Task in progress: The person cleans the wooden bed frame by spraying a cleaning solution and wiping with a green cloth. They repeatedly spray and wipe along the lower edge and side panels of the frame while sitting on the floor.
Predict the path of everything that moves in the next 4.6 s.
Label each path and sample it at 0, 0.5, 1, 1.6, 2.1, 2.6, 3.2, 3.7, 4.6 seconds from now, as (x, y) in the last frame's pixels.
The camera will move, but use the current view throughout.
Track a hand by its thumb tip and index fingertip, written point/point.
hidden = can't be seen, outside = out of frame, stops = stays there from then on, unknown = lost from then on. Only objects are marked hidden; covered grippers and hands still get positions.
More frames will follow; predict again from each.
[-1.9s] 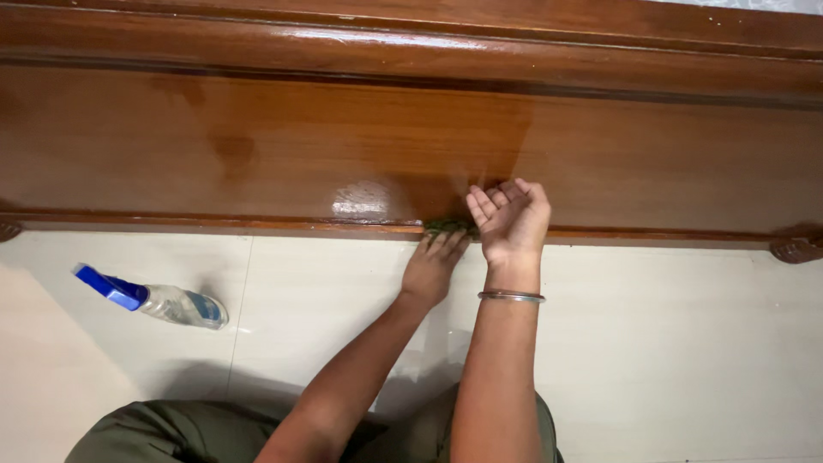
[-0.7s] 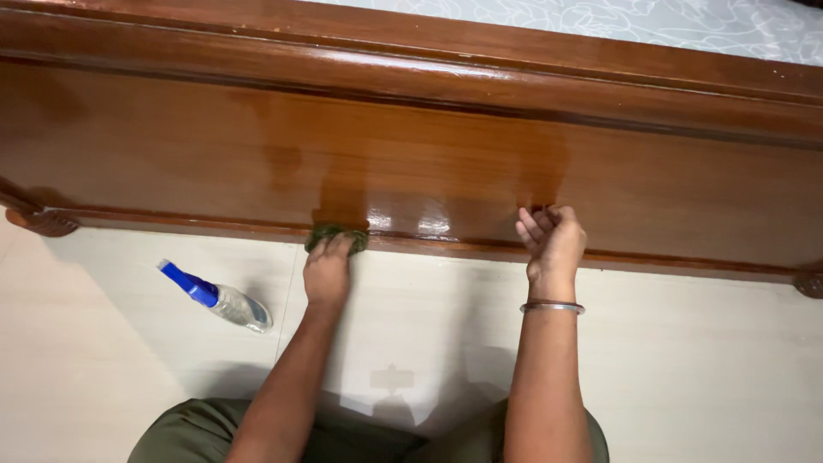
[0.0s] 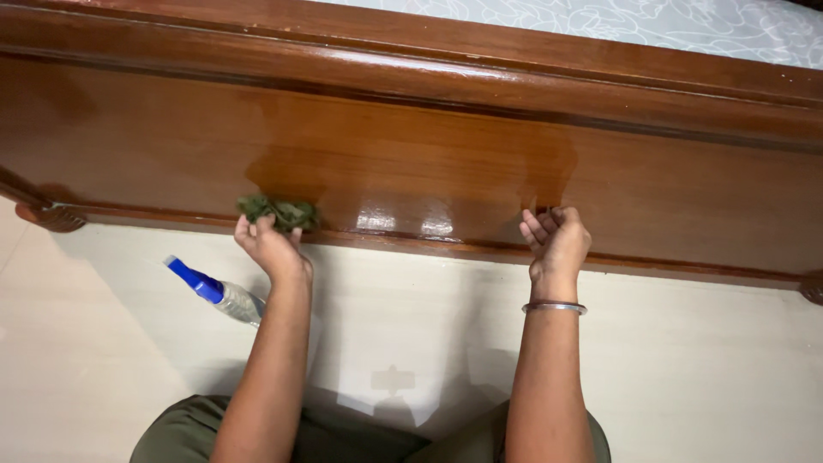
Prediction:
green cloth: (278, 212) (280, 190) (285, 193) (377, 190) (278, 190) (296, 218) (344, 182) (353, 178) (309, 215)
left hand: (271, 218)/(247, 215) (293, 212)/(258, 188) (325, 211)/(273, 189) (388, 245)/(402, 193) (341, 216)/(266, 187) (340, 228)/(297, 219) (384, 236)/(355, 177) (374, 230)/(368, 170) (348, 222)/(306, 218)
right hand: (564, 208)/(548, 208) (560, 207)/(545, 210) (559, 207)/(542, 208) (558, 206)/(540, 207) (557, 207)/(541, 208) (557, 206)/(542, 211) (550, 206)/(543, 214) (533, 213)/(526, 224) (467, 218)/(500, 184)

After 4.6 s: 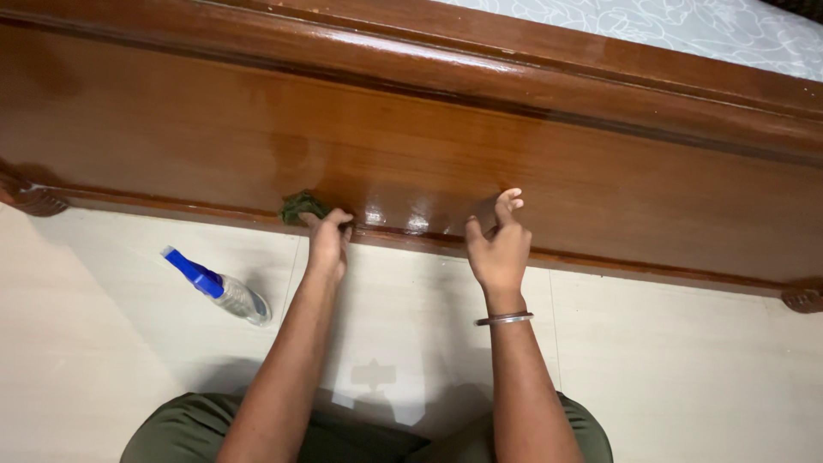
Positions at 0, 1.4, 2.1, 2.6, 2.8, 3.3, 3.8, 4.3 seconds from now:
green cloth: (306, 208) (306, 156) (298, 206) (299, 211) (293, 215) (338, 178) (357, 175) (280, 201)
left hand: (347, 218)/(302, 211) (347, 208)/(300, 145) (342, 216)/(292, 214) (308, 212)/(280, 211) (300, 219)/(290, 205) (340, 209)/(337, 164) (375, 213)/(358, 163) (325, 206)/(260, 200)

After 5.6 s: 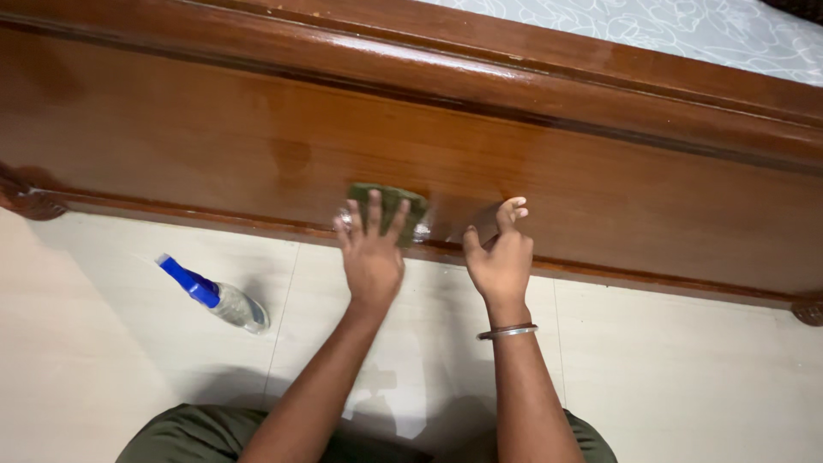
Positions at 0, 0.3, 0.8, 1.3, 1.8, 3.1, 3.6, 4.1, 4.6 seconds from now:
green cloth: (387, 211) (299, 189) (251, 205) (242, 224) (328, 231) (449, 249) (424, 248) (300, 137) (317, 111)
left hand: (390, 240)/(402, 197) (316, 220)/(284, 178) (267, 224)/(237, 210) (264, 246)/(233, 228) (334, 241)/(321, 225) (461, 252)/(454, 241) (409, 242)/(420, 235) (319, 169)/(270, 111) (323, 144)/(322, 79)
right hand: (470, 229)/(512, 196) (470, 227)/(514, 193) (472, 224)/(518, 194) (467, 227)/(517, 195) (479, 241)/(521, 194) (521, 245)/(528, 231) (515, 245)/(522, 228) (490, 251)/(528, 205) (486, 256)/(523, 203)

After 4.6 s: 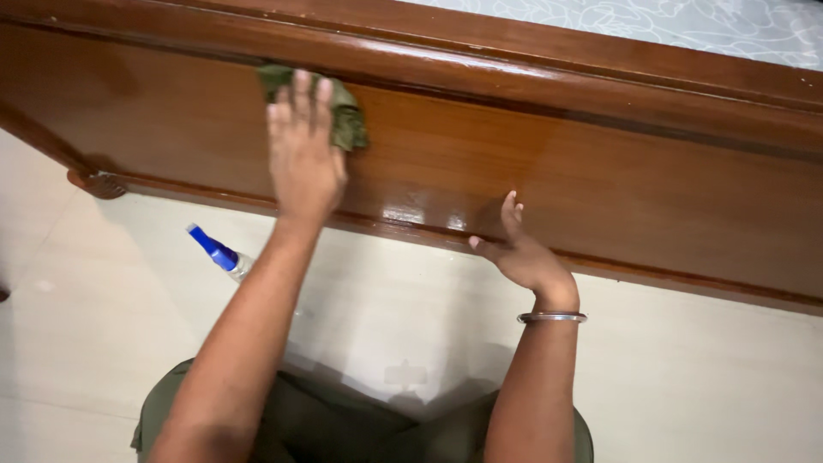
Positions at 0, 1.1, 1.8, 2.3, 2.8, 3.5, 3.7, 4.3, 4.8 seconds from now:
green cloth: (316, 105) (286, 104) (343, 213) (380, 234) (392, 239) (380, 244) (384, 242) (386, 254) (331, 189)
left hand: (323, 134)/(319, 77) (293, 140)/(273, 69) (315, 208)/(340, 193) (372, 237)/(385, 215) (385, 244)/(392, 231) (351, 244)/(369, 236) (335, 218)/(369, 212) (376, 258)/(380, 243) (338, 197)/(308, 168)
right hand: (472, 240)/(514, 193) (470, 244)/(509, 193) (457, 239)/(511, 189) (420, 224)/(409, 213) (421, 241)/(416, 216) (413, 239)/(402, 233) (417, 241)/(411, 230) (413, 239)/(409, 225) (509, 199)/(513, 184)

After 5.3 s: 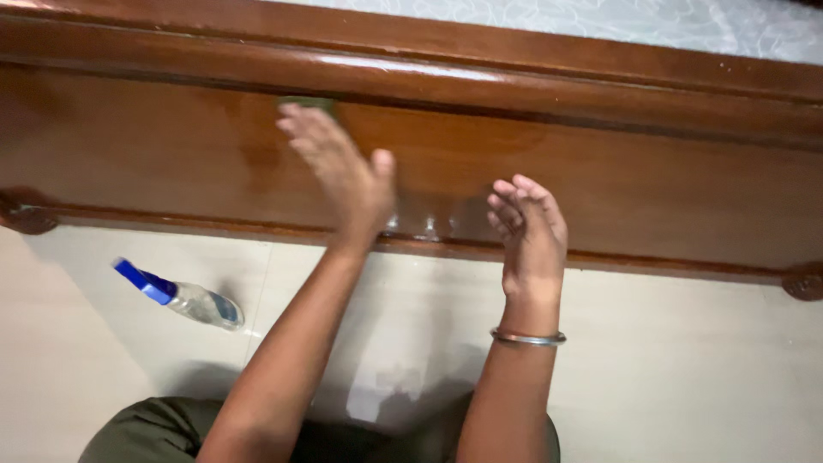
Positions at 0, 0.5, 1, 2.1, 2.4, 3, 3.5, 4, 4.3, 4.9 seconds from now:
green cloth: (310, 111) (465, 175) (345, 137) (214, 163) (200, 180) (257, 217) (187, 148) (214, 113) (172, 159) (254, 216)
left hand: (381, 151)/(310, 114) (481, 213)/(488, 176) (388, 181)/(346, 140) (263, 183)/(181, 151) (256, 200)/(172, 177) (293, 208)/(268, 210) (252, 177)/(157, 137) (264, 176)/(205, 112) (247, 183)/(149, 162) (278, 212)/(259, 219)
right hand: (525, 189)/(518, 180) (529, 193)/(524, 184) (504, 200)/(497, 189) (460, 207)/(469, 197) (454, 209)/(467, 194) (448, 214)/(472, 195) (442, 213)/(467, 192) (441, 217)/(471, 192) stops

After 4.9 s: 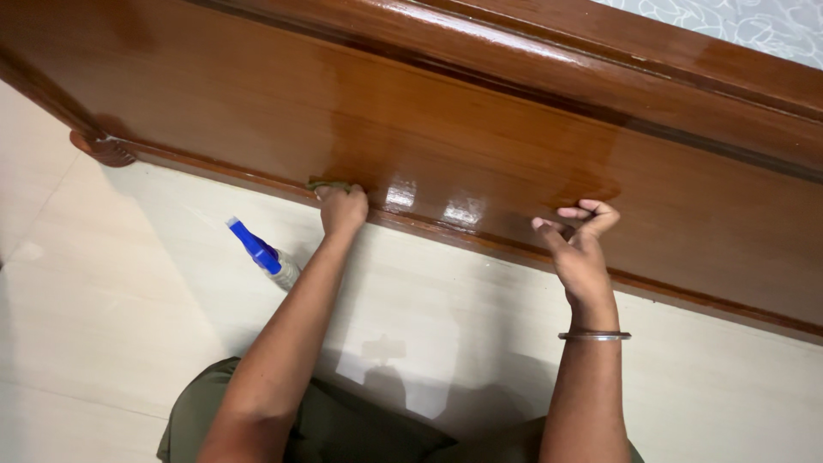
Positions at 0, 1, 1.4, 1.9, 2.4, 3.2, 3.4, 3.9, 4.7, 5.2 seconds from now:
green cloth: (328, 186) (326, 198) (408, 228) (421, 186) (253, 98) (283, 103) (278, 144) (281, 171) (357, 211) (442, 233)
left hand: (353, 187)/(330, 190) (345, 210)/(310, 200) (408, 230)/(414, 219) (407, 193)/(408, 171) (297, 137)/(192, 84) (360, 162)/(286, 111) (357, 172)/(279, 148) (308, 175)/(263, 176) (367, 213)/(359, 204) (436, 226)/(447, 224)

